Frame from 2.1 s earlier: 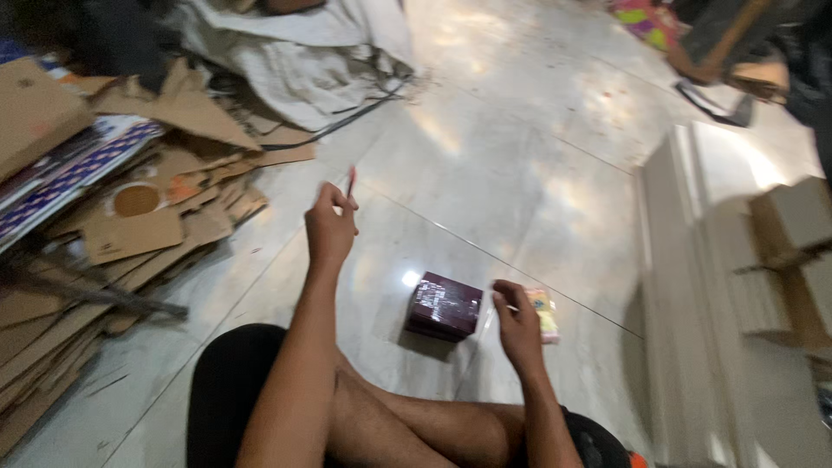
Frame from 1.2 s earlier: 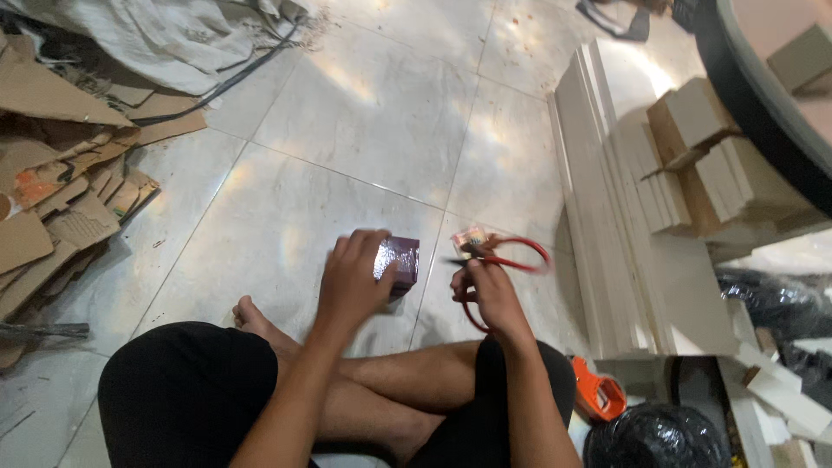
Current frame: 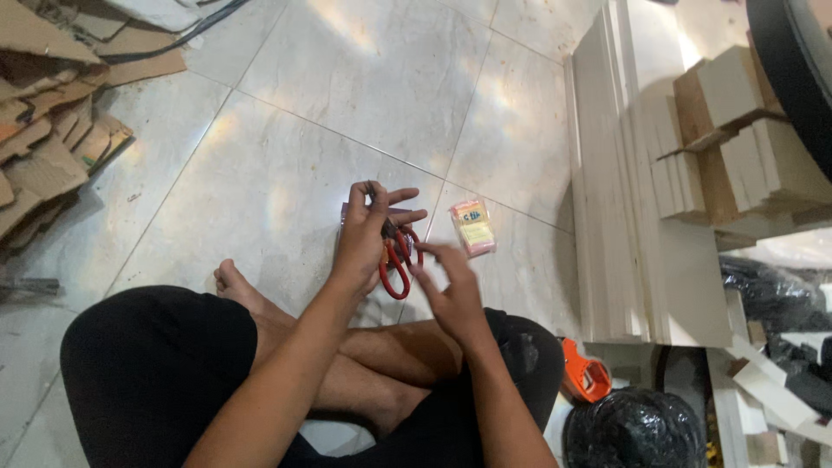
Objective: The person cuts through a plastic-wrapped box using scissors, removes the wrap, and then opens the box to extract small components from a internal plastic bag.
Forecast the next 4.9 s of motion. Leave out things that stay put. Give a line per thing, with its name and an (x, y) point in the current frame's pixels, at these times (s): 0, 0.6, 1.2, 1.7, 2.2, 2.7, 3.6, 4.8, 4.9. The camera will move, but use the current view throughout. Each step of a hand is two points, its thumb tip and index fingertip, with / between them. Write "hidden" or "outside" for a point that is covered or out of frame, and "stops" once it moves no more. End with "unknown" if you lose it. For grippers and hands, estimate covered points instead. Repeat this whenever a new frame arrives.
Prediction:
red-handled scissors: (394, 244) (444, 283) (418, 282) (413, 270) (436, 260) (431, 282) (412, 280) (486, 238) (482, 225)
purple plastic-wrapped cardboard box: (370, 227) (379, 233) (382, 233) (381, 227) (383, 239) stops
left hand: (380, 185)/(382, 191) (395, 259)/(397, 214) (397, 263)/(406, 216) (392, 256)/(398, 208) (413, 270)/(404, 219) (405, 255)/(402, 224) (408, 267)/(405, 221) (404, 261)/(410, 229) (410, 269)/(412, 231)
right hand: (410, 267)/(415, 243) (461, 273)/(420, 307) (421, 270)/(398, 310) (398, 270)/(403, 299) (435, 245)/(420, 281) (428, 269)/(412, 313) (397, 267)/(396, 303) (488, 211)/(467, 242) (468, 221)/(464, 233)

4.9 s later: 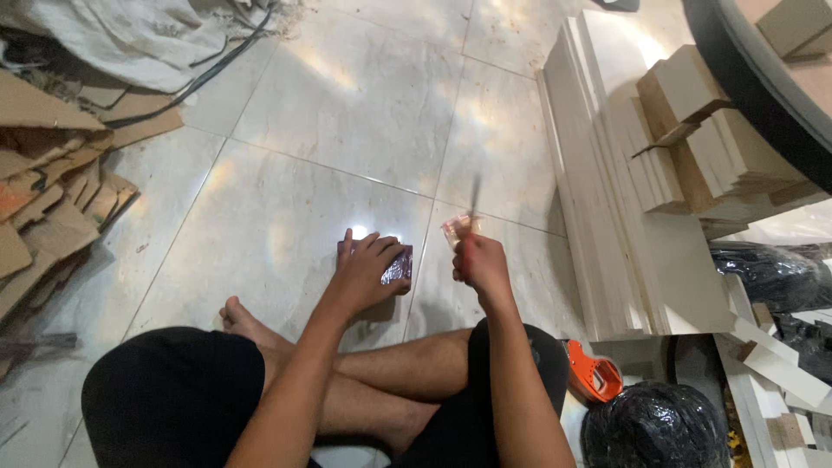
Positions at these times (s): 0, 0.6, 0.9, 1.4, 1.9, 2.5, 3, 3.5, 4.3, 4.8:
red-handled scissors: (469, 234) (414, 243) (415, 241) (412, 244) (417, 249) (412, 293) (420, 296) (413, 298) (404, 286) (399, 293)
purple plastic-wrapped cardboard box: (381, 264) (385, 261) (381, 260) (365, 259) stops
left hand: (407, 284)/(405, 247) (384, 290)/(390, 239) (382, 287)/(373, 233) (373, 263)/(327, 227) (390, 294)/(367, 220) (394, 290)/(369, 226) stops
right hand: (455, 231)/(453, 244) (423, 252)/(423, 248) (406, 262)/(408, 254) (411, 272)/(414, 243) (416, 269)/(422, 279) (411, 289)/(404, 329) (415, 285)/(412, 323) (406, 295)/(413, 331) (394, 288)/(404, 316) (393, 313)/(407, 332)

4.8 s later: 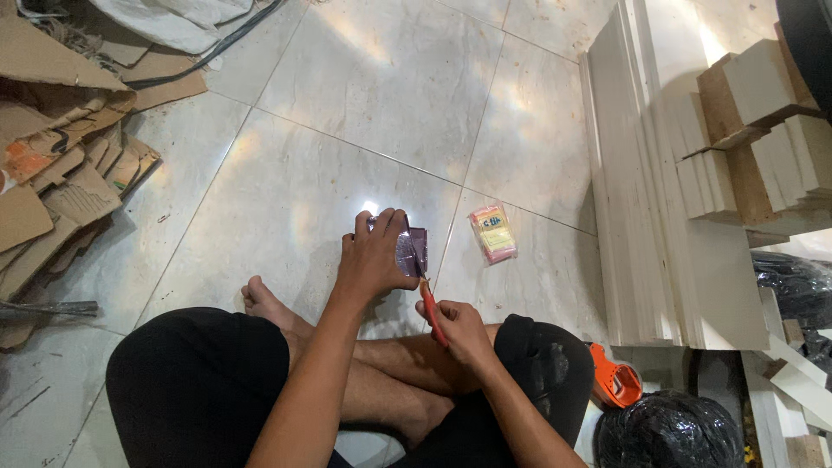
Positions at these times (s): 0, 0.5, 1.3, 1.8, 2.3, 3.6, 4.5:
red-handled scissors: (425, 287) (445, 262) (426, 250) (427, 250) (467, 273) (497, 249) (497, 249)
purple plastic-wrapped cardboard box: (397, 250) (400, 250) (398, 249) (398, 248) (400, 248) (404, 255) (414, 260)
left hand: (422, 285)/(403, 217) (418, 286)/(405, 218) (421, 286)/(404, 214) (419, 286)/(403, 216) (417, 288)/(406, 216) (425, 231)/(416, 217) (432, 240)/(418, 224)
right hand: (418, 308)/(430, 328) (437, 231)/(445, 280) (420, 213)/(433, 273) (413, 226)/(433, 266) (453, 275)/(469, 301) (421, 239)/(420, 242) (414, 270)/(419, 246)

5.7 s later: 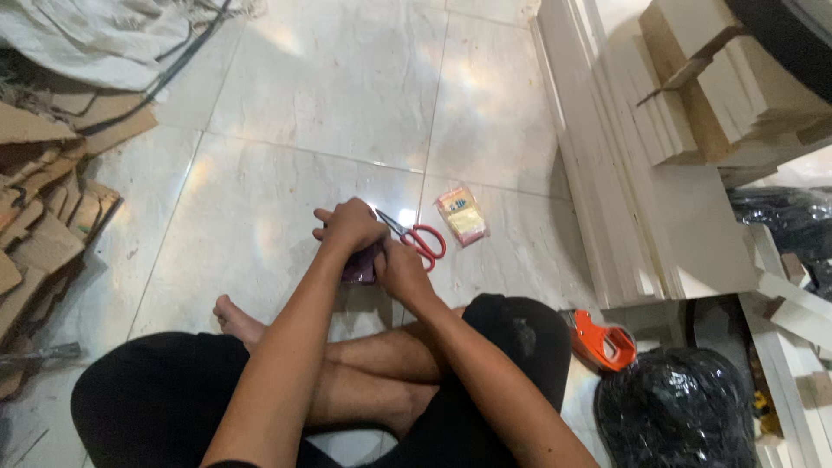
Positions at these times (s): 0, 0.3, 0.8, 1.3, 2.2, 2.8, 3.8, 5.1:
red-handled scissors: (410, 235) (410, 235) (410, 235) (410, 235) (394, 239) (405, 214) (404, 249) (402, 237)
purple plastic-wrapped cardboard box: (363, 256) (358, 256) (359, 256) (350, 253) (341, 250) (352, 249) (355, 254) (335, 257)
left hand: (385, 232)/(375, 228) (378, 227)/(370, 222) (381, 231)/(372, 226) (380, 225)/(365, 211) (347, 270)/(322, 218) (351, 277)/(361, 222) (339, 297)/(354, 248) (332, 262)/(314, 280)
right hand: (380, 255)/(382, 256) (381, 244)/(380, 247) (381, 248)/(382, 241) (375, 239)/(378, 241) (417, 248)/(423, 239) (410, 238)/(429, 221) (417, 274)/(418, 240) (412, 238)/(423, 235)

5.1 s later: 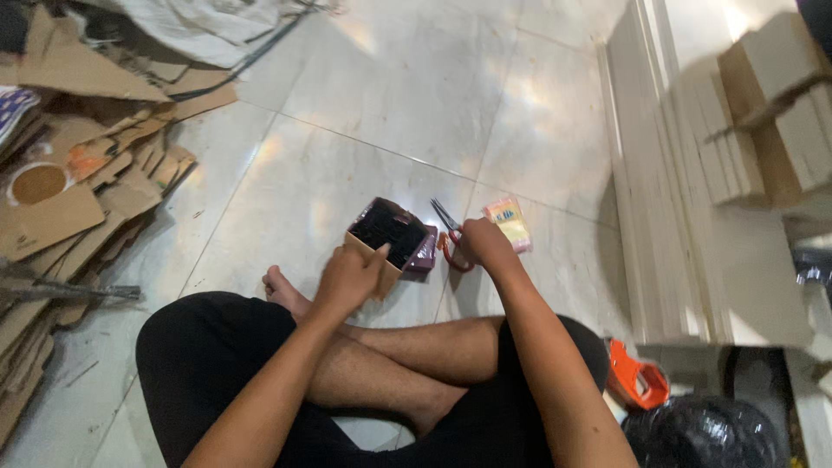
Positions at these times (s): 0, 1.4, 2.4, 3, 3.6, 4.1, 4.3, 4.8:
purple plastic-wrapped cardboard box: (391, 243) (411, 231) (405, 227) stops
pink and yellow pack of plastic bags: (508, 224) (507, 218) (404, 233) (404, 226) (417, 234) (423, 228) (413, 227) (372, 197)
left hand: (388, 247)/(365, 263) (386, 217)/(379, 208) (399, 217)/(408, 203) (405, 207)/(410, 203) (427, 217)/(384, 186) (396, 217)/(385, 228) (400, 216)/(387, 230) (367, 196)/(361, 207)
right hand: (460, 239)/(469, 238) (496, 224)/(519, 214) (428, 236)/(436, 217) (433, 221)/(425, 222) (426, 233)/(443, 240) (459, 221)/(470, 227) (437, 224)/(457, 206) (380, 204)/(385, 204)

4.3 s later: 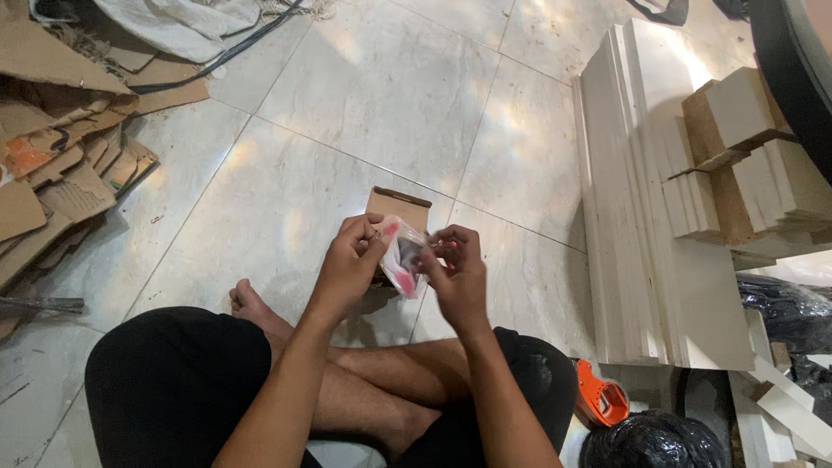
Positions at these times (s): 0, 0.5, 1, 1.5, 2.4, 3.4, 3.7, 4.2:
pink and yellow pack of plastic bags: (402, 256) (359, 224) (316, 234) (312, 240) (320, 271) (329, 260) stops
small clear plastic bag: hidden hidden hidden (335, 238) (369, 250) (386, 258) stops
left hand: (387, 241)/(372, 254) (353, 219)/(346, 230) (316, 219)/(313, 217) (315, 223)/(310, 228) (309, 223)/(309, 230) (400, 243)/(396, 247) (397, 248)/(390, 259) (393, 249)/(394, 259)
right hand: (423, 251)/(444, 234) (366, 227)/(371, 227) (335, 230)/(350, 225) (336, 229)/(352, 216) (370, 228)/(373, 227) (374, 263)/(383, 246) (393, 254)/(389, 253) (395, 255)/(393, 246)

